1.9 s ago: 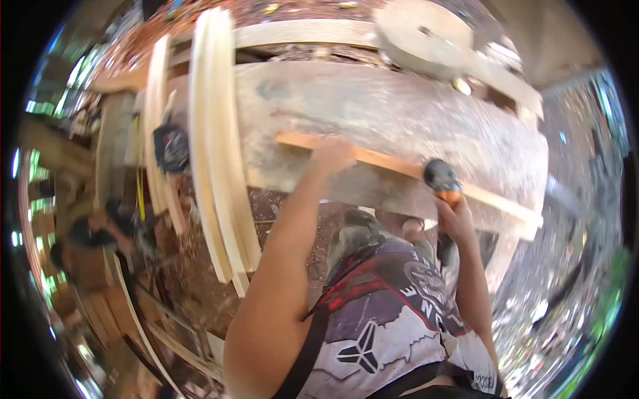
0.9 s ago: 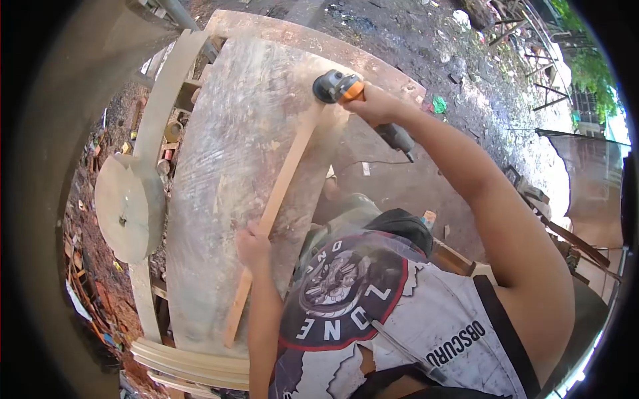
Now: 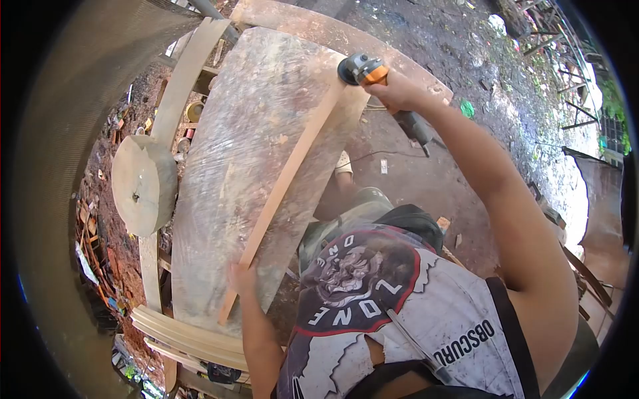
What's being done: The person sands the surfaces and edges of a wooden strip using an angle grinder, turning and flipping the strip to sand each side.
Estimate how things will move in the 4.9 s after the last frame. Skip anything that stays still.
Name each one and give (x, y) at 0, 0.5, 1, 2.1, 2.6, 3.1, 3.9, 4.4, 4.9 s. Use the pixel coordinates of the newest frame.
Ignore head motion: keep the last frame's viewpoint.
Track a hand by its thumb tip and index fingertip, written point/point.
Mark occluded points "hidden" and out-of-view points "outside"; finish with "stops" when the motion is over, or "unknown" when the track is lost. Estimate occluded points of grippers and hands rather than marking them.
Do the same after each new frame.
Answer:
orange and grey angle grinder: (374, 75) (317, 172) (265, 273) (374, 70) (375, 54) (329, 131) (252, 295) (275, 232) (306, 160)
long pale wooden strip: (285, 178) (284, 190) (281, 196) (290, 177) (287, 179) (289, 167) (279, 185) stops
left hand: (257, 260)/(241, 258) (266, 247)/(250, 245) (220, 275)/(225, 277) (279, 205)/(266, 213) (266, 249)/(253, 252) (264, 247)/(250, 252) (230, 295)/(235, 289) (237, 291)/(234, 289) (236, 299)/(238, 297)
right hand: (367, 91)/(372, 88) (310, 192)/(319, 177) (271, 283)/(276, 262) (367, 88)/(370, 81) (366, 69)/(372, 69) (323, 148)/(328, 141) (257, 306)/(260, 283) (275, 251)/(285, 224) (304, 175)/(307, 165)

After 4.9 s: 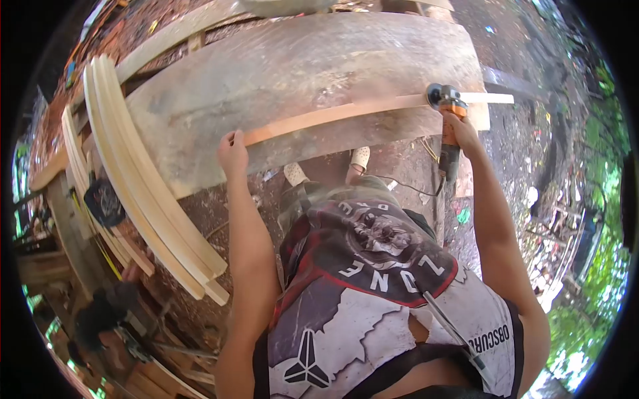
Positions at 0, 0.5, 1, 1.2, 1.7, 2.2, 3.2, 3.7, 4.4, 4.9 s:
orange and grey angle grinder: (452, 110) (340, 128) (255, 141) (285, 135) (258, 147) (258, 147) (438, 134) (430, 119) (272, 154) (306, 131)
long pale wooden strip: (374, 106) (376, 108) (376, 108) (376, 108) (376, 108) (376, 108) (376, 108) (359, 109) (325, 116) (340, 109)
left hand: (238, 131)/(236, 134) (323, 136)/(333, 157) (247, 143)/(272, 146) (277, 141)/(298, 147) (249, 149)/(271, 150) (252, 150)/(273, 146) (324, 109)/(319, 96) (232, 162)/(225, 154) (179, 172)/(186, 171) (218, 139)/(223, 143)
right hand: (444, 114)/(441, 112) (328, 139)/(343, 135) (255, 155)/(276, 140) (281, 150)/(300, 138) (256, 160)/(279, 144) (259, 158)/(277, 144) (427, 139)/(426, 137) (421, 125)/(429, 126) (269, 169)/(289, 150) (298, 149)/(314, 135)

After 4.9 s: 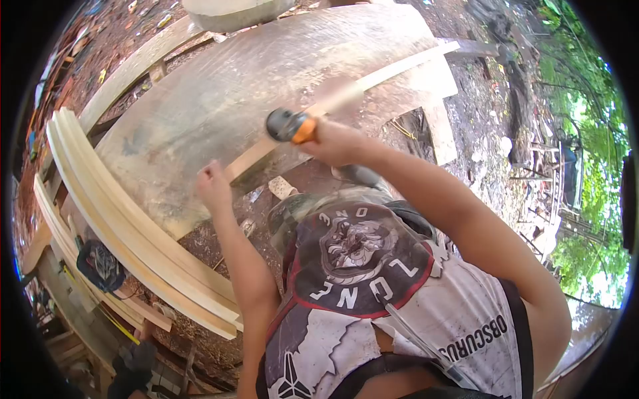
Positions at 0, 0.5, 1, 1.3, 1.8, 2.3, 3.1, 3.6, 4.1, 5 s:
orange and grey angle grinder: (304, 130) (411, 78) (459, 55) (472, 58) (474, 99) (461, 83) (270, 136) (210, 160) (284, 117) (400, 78)
long pale wooden strip: (332, 102) (365, 84) (374, 79) (372, 81) (343, 96) (334, 99) (322, 92) stops
left hand: (208, 163)/(213, 167) (333, 115)/(309, 111) (321, 119)/(297, 102) (308, 123)/(281, 112) (192, 197)/(206, 197) (201, 171)/(205, 173) (274, 142)/(291, 149) (208, 159)/(230, 154) (284, 115)/(299, 119) (123, 260)/(130, 248)
right hand: (302, 149)/(312, 133) (406, 86)/(408, 83) (453, 57)/(451, 56) (466, 55)/(468, 61) (483, 91)/(474, 90) (454, 87)/(453, 85) (275, 150)/(280, 137) (219, 170)/(221, 157) (287, 131)/(290, 119) (392, 79)/(391, 82)

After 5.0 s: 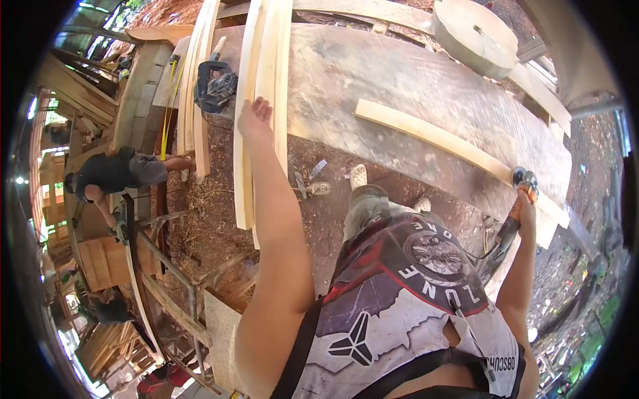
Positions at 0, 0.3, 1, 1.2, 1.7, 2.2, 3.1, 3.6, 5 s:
orange and grey angle grinder: (525, 194) (481, 162) (391, 124) (407, 127) (457, 151) (512, 183) (478, 161) (396, 118) (390, 127)
dark blue electric blower with long nozzle: (216, 86) (211, 85) (192, 86) (191, 89) (225, 94) (195, 100) (168, 108) (179, 81) (219, 72)
left hand: (250, 96)/(260, 97) (199, 79)/(212, 72) (169, 94)/(177, 91) (162, 113)/(170, 112) (166, 141)/(177, 131) (144, 123)/(155, 128) (151, 113)/(155, 109) (173, 73)/(168, 80) (208, 78)/(212, 82)
right hand: (520, 190)/(518, 192) (474, 160)/(472, 158) (380, 132)/(395, 131) (394, 137)/(408, 136) (446, 159)/(451, 155) (506, 181)/(503, 186) (471, 162)/(470, 164) (387, 122)/(389, 123) (378, 134)/(399, 134)

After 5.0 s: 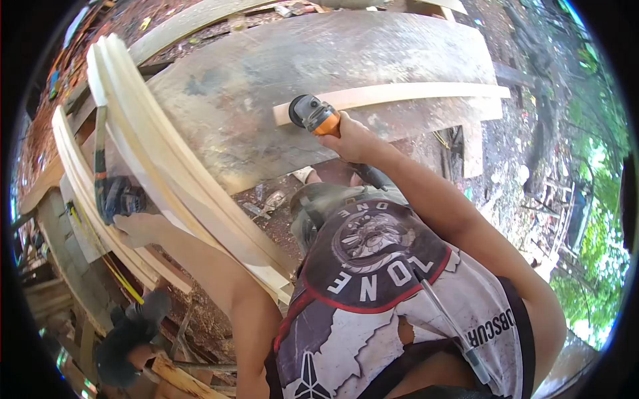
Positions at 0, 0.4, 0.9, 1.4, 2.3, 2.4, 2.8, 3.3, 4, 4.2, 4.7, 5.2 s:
orange and grey angle grinder: (327, 124) (404, 116) (475, 106) (491, 105) (347, 128) (329, 130) (343, 123) (439, 107) (473, 106) (443, 111) (363, 122) (409, 112)
long pale wooden strip: (395, 93) (395, 92) (392, 91) (402, 91) (379, 97) stops
left hand: (118, 216)/(122, 215) (283, 108)/(271, 107) (324, 103)/(305, 100) (313, 120)/(305, 109) (350, 125)/(352, 128) (329, 128)/(335, 131) (339, 118)/(348, 126) (444, 101)/(440, 111) (481, 103)/(473, 114) (451, 106)/(447, 115) (359, 121)/(364, 123) (406, 112)/(407, 123)
right hand: (323, 140)/(337, 123) (398, 125)/(406, 118) (468, 108)/(464, 107) (486, 106)/(481, 107) (349, 140)/(360, 128) (332, 144)/(342, 130) (341, 138)/(347, 128) (437, 114)/(434, 113) (470, 113)/(466, 114) (443, 119)/(440, 117) (366, 136)/(371, 123) (412, 126)/(415, 119)

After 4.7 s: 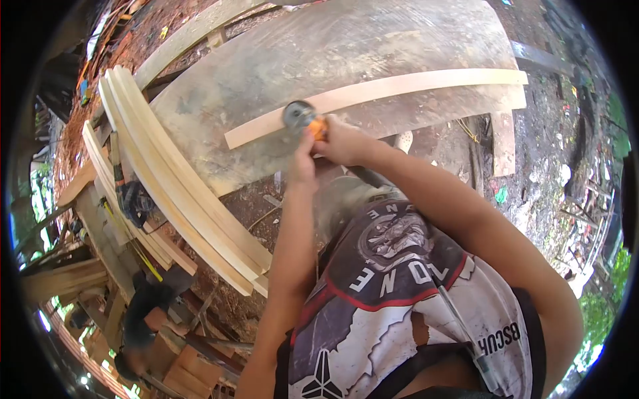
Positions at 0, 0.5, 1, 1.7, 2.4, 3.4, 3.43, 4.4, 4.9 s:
orange and grey angle grinder: (316, 128) (375, 109) (501, 97) (532, 96) (440, 96) (528, 87) (529, 87) (538, 93) (524, 92)
long pale wooden strip: (379, 88) (379, 88) (391, 87) (392, 92) (382, 92) (378, 100) (378, 99) (389, 94) (393, 94)
left hand: (306, 128)/(323, 127) (366, 109)/(378, 121) (355, 62)/(340, 65) (348, 67)/(337, 79) (300, 92)/(287, 101) (296, 98)/(295, 110) (298, 97)/(298, 110) (315, 92)/(319, 104) (349, 96)/(349, 115)
right hand: (312, 144)/(329, 126) (374, 126)/(386, 116) (494, 104)/(494, 104) (523, 97)/(522, 102) (435, 106)/(447, 102) (522, 89)/(520, 90) (523, 90)/(521, 91) (533, 92)/(530, 94) (519, 94)/(517, 95)

